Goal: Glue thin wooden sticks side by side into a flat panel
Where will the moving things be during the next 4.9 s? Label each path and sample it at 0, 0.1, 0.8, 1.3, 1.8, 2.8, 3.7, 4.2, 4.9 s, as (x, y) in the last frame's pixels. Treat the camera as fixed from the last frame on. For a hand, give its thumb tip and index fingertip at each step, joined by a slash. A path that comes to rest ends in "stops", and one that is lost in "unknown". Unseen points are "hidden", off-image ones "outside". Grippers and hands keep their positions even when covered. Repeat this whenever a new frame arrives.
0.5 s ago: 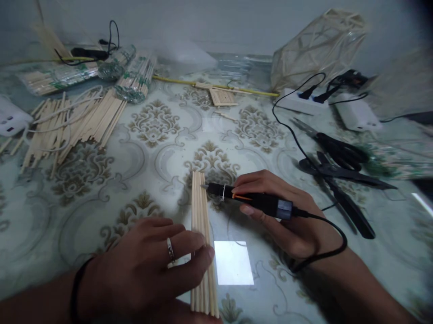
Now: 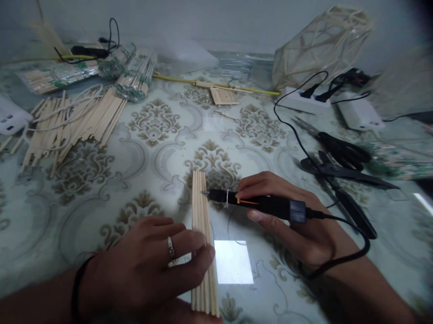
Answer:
black hot glue gun: (262, 204) (263, 205) (269, 210) (272, 212) (276, 216) (291, 233) (274, 206) (259, 198) (258, 197)
left hand: (220, 313)/(207, 260) (220, 312)/(207, 259) (219, 320)/(206, 262) (224, 313)/(207, 259) (223, 321)/(207, 260) (225, 316)/(207, 255) (225, 317)/(207, 253) (225, 313)/(207, 256) (227, 307)/(208, 255)
right hand: (245, 210)/(238, 203) (245, 211)/(238, 205) (251, 216)/(244, 213) (250, 218)/(244, 216) (256, 221)/(248, 221) (272, 247)/(255, 240) (254, 215)/(245, 213) (240, 204)/(235, 199) (239, 205)/(235, 198)

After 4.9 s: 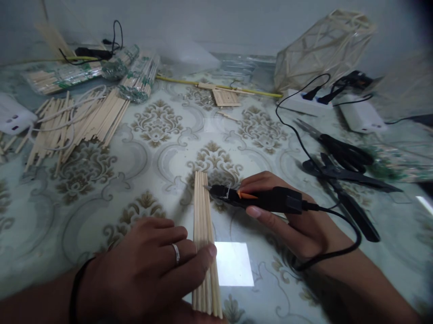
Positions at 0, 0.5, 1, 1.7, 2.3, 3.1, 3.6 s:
black hot glue gun: (261, 198) (260, 197) (260, 191) (257, 191) (252, 188) (247, 184) (257, 196)
left hand: (232, 309)/(211, 256) (228, 310)/(210, 253) (233, 310)/(211, 253) (218, 319)/(211, 258) outside/(214, 260) outside/(210, 262) (223, 321)/(210, 253)
right hand: (243, 206)/(238, 199) (243, 205)/(238, 197) (244, 197)/(240, 192) (242, 198)/(238, 187) (245, 192)/(237, 182) (241, 190)/(233, 183) (246, 200)/(237, 191)

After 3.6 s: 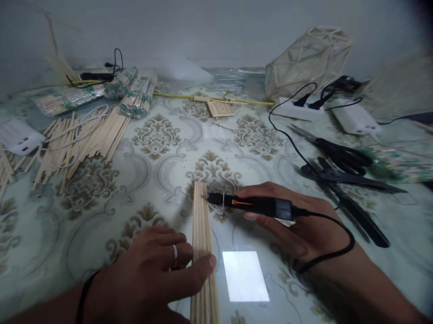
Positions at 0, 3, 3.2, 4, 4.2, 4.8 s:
black hot glue gun: (256, 205) (280, 225) (277, 220) (274, 213) (276, 215) (284, 239)
long panel of wooden sticks: (202, 248) hidden (203, 236) (204, 230) stops
right hand: (245, 209)/(236, 201) (267, 231)/(252, 228) (263, 226)/(251, 220) (260, 216)/(250, 214) (261, 222)/(252, 217) (275, 249)/(259, 250)

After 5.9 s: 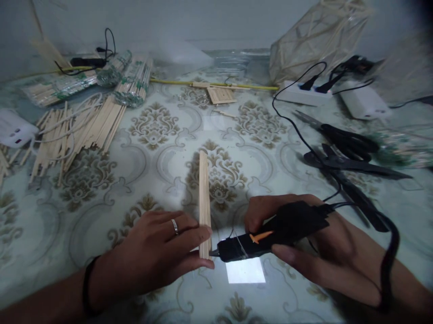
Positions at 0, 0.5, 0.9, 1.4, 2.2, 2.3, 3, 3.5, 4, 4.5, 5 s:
black hot glue gun: (277, 231) (278, 232) (278, 233) (275, 230) (270, 223) (270, 223) (270, 212) (269, 206) (273, 215) (272, 214) (271, 212)
left hand: (218, 262)/(207, 237) (219, 262)/(206, 239) (217, 264)/(205, 239) (219, 264)/(205, 240) (217, 262)/(207, 239) (217, 264)/(206, 240) (220, 267)/(203, 247) stops
right hand: (259, 241)/(254, 236) (260, 241)/(254, 236) (259, 242)/(254, 237) (259, 239)/(252, 236) (256, 235)/(250, 230) (256, 234)/(250, 230) (256, 223)/(246, 211) (255, 214)/(247, 207) (256, 224)/(253, 223) (258, 223)/(249, 218) (254, 221)/(249, 217)

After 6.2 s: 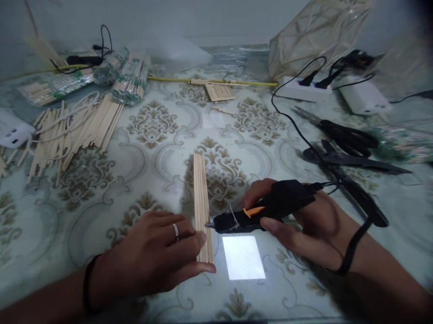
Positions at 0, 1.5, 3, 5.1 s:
black hot glue gun: (267, 206) (262, 199) (253, 180) (273, 208)
right hand: (253, 217)/(243, 207) (249, 206)/(244, 203) (240, 185)/(234, 181) (263, 221)/(244, 209)

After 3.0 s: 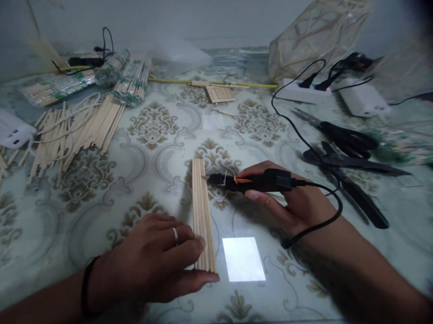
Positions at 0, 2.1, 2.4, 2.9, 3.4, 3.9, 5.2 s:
black hot glue gun: (254, 182) (274, 210) (275, 211) (275, 214) (276, 220) (278, 224) (271, 215)
left hand: (220, 270)/(199, 256) (220, 271)/(205, 253) (222, 271)/(197, 261) (217, 268)/(196, 261) (221, 270)/(197, 262) (220, 271)/(196, 264) (216, 265)/(193, 264)
right hand: (241, 187)/(235, 182) (264, 223)/(245, 210) (264, 221)/(250, 215) (263, 226)/(252, 222) (265, 231)/(262, 240) (266, 231)/(264, 239) (263, 221)/(252, 223)

